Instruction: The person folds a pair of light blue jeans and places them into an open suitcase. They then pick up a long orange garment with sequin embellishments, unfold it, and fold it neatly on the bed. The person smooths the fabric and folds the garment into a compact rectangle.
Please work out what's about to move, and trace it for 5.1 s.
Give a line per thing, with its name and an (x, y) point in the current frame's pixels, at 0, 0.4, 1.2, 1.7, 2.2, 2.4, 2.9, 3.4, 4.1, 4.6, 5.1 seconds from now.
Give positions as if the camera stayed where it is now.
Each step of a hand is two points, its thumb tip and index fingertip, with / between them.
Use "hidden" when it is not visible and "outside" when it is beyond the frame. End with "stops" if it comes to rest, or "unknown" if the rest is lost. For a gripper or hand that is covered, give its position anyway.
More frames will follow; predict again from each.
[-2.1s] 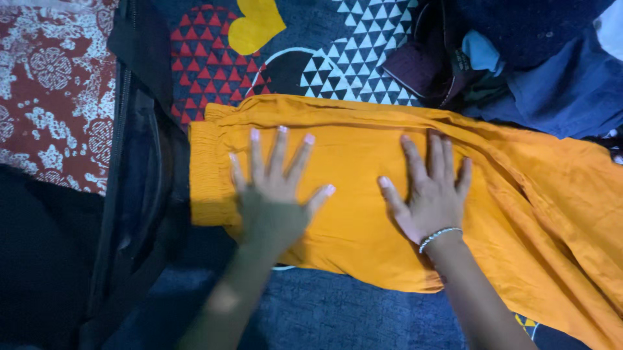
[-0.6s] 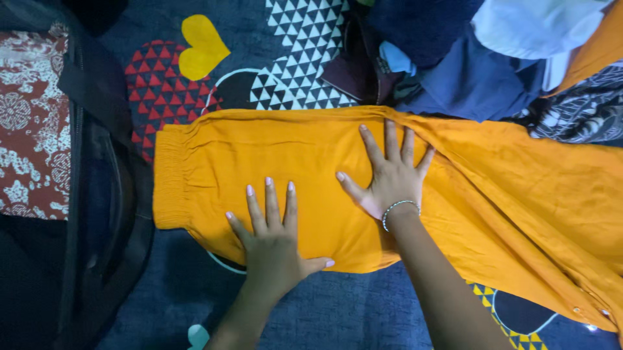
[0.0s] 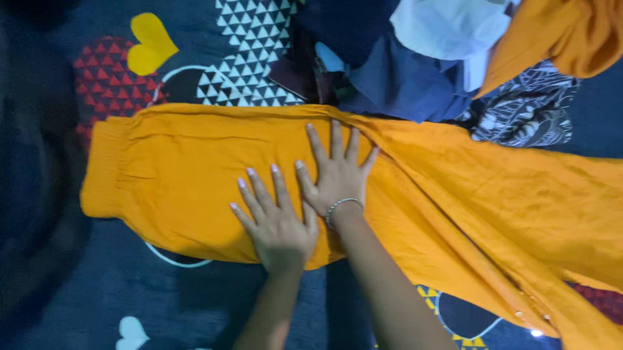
orange sequined trousers: (404, 194) (404, 194) (410, 198) (414, 205) (415, 199) (415, 198) (408, 188) (395, 187) (388, 187) (386, 224) (389, 227)
left hand: (308, 201)/(273, 167) (330, 209)/(282, 174) (346, 195)/(315, 169) (406, 143)/(412, 128) (421, 132)/(417, 120) (464, 230)/(454, 214) (408, 242)/(421, 232) (369, 264)/(369, 256) (338, 296)/(336, 287) (330, 342)/(342, 318) (405, 198)/(398, 181)
right hand: (299, 166)/(311, 125) (346, 226)/(341, 191) (516, 253)/(525, 245) (569, 243)/(580, 224) (581, 128)/(586, 124) (520, 213)/(526, 210) (543, 243)/(541, 230) (504, 263)/(506, 246) (523, 279)/(517, 269) (514, 323)/(505, 309) (414, 331)/(392, 302)

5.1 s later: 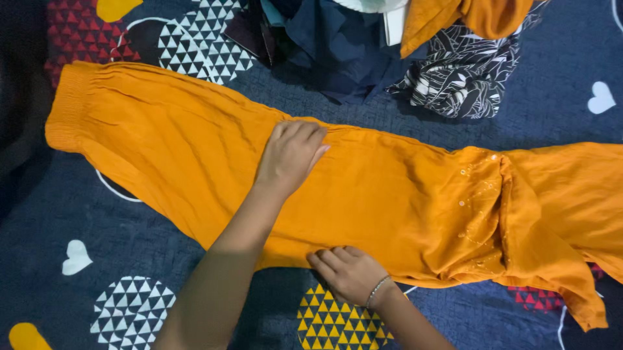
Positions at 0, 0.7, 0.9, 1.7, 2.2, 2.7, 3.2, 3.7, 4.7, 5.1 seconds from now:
orange sequined trousers: (336, 199) (337, 197) (334, 195) (340, 192) (360, 192) (393, 203) (418, 216) (418, 215) (399, 216) (387, 207)
left hand: (328, 149)/(323, 131) (349, 118)/(334, 109) (395, 158)/(379, 135) (439, 218)/(449, 174) (457, 215)/(467, 163) (460, 214)/(463, 164) (520, 235)/(527, 231) (568, 294)/(572, 276) (577, 294)/(585, 280) (577, 333)/(583, 315)
right hand: (330, 285)/(313, 255) (324, 287)/(298, 257) (319, 283)/(299, 256) (321, 300)/(298, 258) (364, 297)/(360, 261) (599, 292)/(609, 276) outside outside outside outside

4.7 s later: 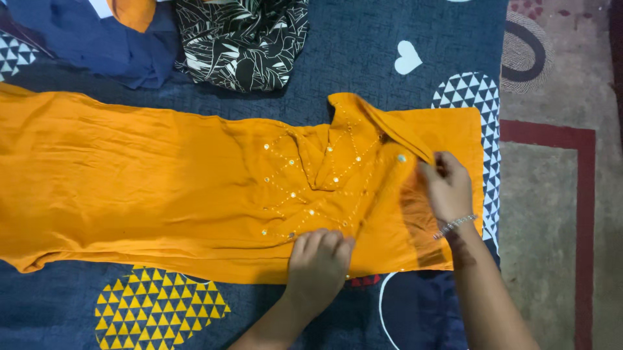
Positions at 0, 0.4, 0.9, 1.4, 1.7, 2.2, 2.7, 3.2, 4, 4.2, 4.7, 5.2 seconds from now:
orange sequined trousers: (165, 190) (174, 183) (171, 186) (183, 179) (193, 176) (193, 176) (188, 176) (187, 175) (176, 181) (178, 182) (178, 179) (189, 165)
left hand: (349, 256)/(351, 242) (356, 296)/(362, 278) (333, 205)/(324, 174) (350, 146)/(350, 127) (292, 126)/(287, 113) (278, 125)/(270, 120) (280, 125)/(274, 128) (279, 124)/(272, 129) (228, 249)/(220, 240) (204, 265)/(215, 244) (214, 273)/(207, 266) (292, 136)/(274, 109)
right hand: (422, 164)/(423, 162) (464, 213)/(477, 217) (422, 154)/(440, 144) (486, 122)/(501, 127) (490, 120)/(484, 126) (475, 126)/(492, 135) (468, 160)/(482, 177) (477, 194)/(519, 204) (372, 227)/(412, 191) (374, 228)/(410, 189) (373, 231)/(408, 191) (302, 286)/(298, 252)

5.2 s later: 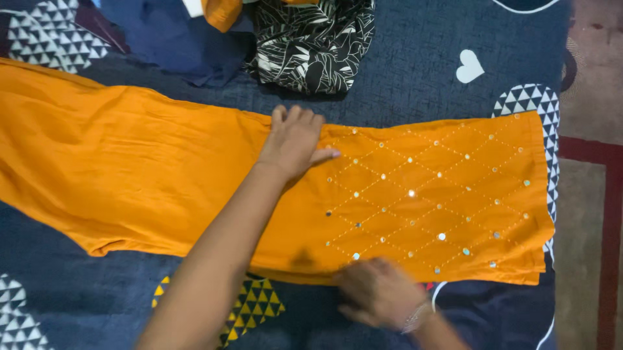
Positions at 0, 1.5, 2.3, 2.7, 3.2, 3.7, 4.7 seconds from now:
orange sequined trousers: (234, 185) (241, 181) (222, 176) (219, 181) (214, 185) (209, 188) (152, 174)
left hand: (335, 152)/(316, 126) (302, 139)/(294, 120) (275, 123)/(276, 114) (266, 116)/(257, 103) (245, 127)/(228, 106) (207, 116)/(195, 102) (129, 125)/(140, 100)
right hand: (348, 304)/(343, 270) (311, 288)/(283, 258) (225, 251)/(210, 227) (221, 279)/(195, 242) (205, 273)/(187, 242) (152, 269)/(125, 247) (77, 254)/(58, 222)

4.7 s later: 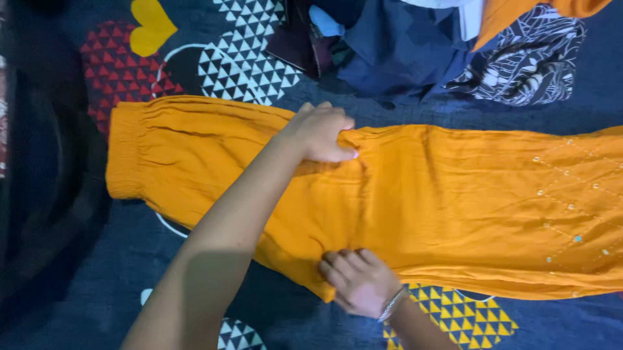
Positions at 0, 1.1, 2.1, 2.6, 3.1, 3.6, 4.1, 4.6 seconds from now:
orange sequined trousers: (399, 204) (395, 213) (396, 207) (409, 205) (407, 205) (377, 184) (358, 183) (361, 179)
left hand: (355, 157)/(351, 130) (287, 122)/(276, 113) (220, 135)/(210, 124) (209, 136)/(187, 116) (195, 179)/(170, 144) (179, 190)/(174, 178) (129, 205)/(80, 178) (124, 195)/(119, 188)
right hand: (336, 291)/(319, 262) (235, 252)/(218, 225) (224, 247)/(211, 226) (207, 277)/(202, 239) (225, 237)/(217, 224) (119, 159)/(118, 136) (136, 177)/(117, 165) (106, 127)/(100, 105)

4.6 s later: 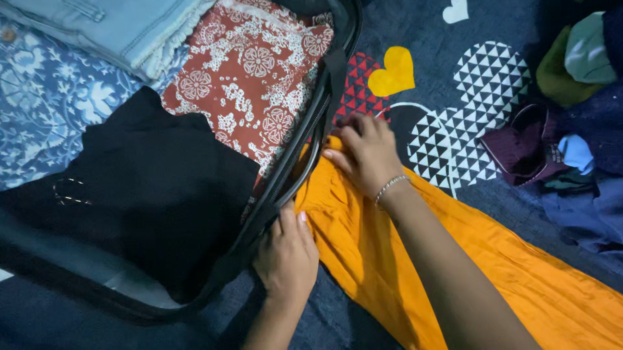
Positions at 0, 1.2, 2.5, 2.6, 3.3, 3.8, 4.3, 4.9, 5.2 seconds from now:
orange sequined trousers: (477, 290) (487, 284) outside stops
left hand: (303, 217)/(293, 204) (387, 262)/(390, 227) (389, 264)/(355, 215) (388, 262)/(354, 213) (387, 266)/(348, 217) outside/(442, 315) outside unknown
right hand: (330, 153)/(341, 134) (364, 196)/(369, 185) (440, 269)/(471, 228) (438, 267)/(472, 226) outside/(531, 327) outside outside outside unknown

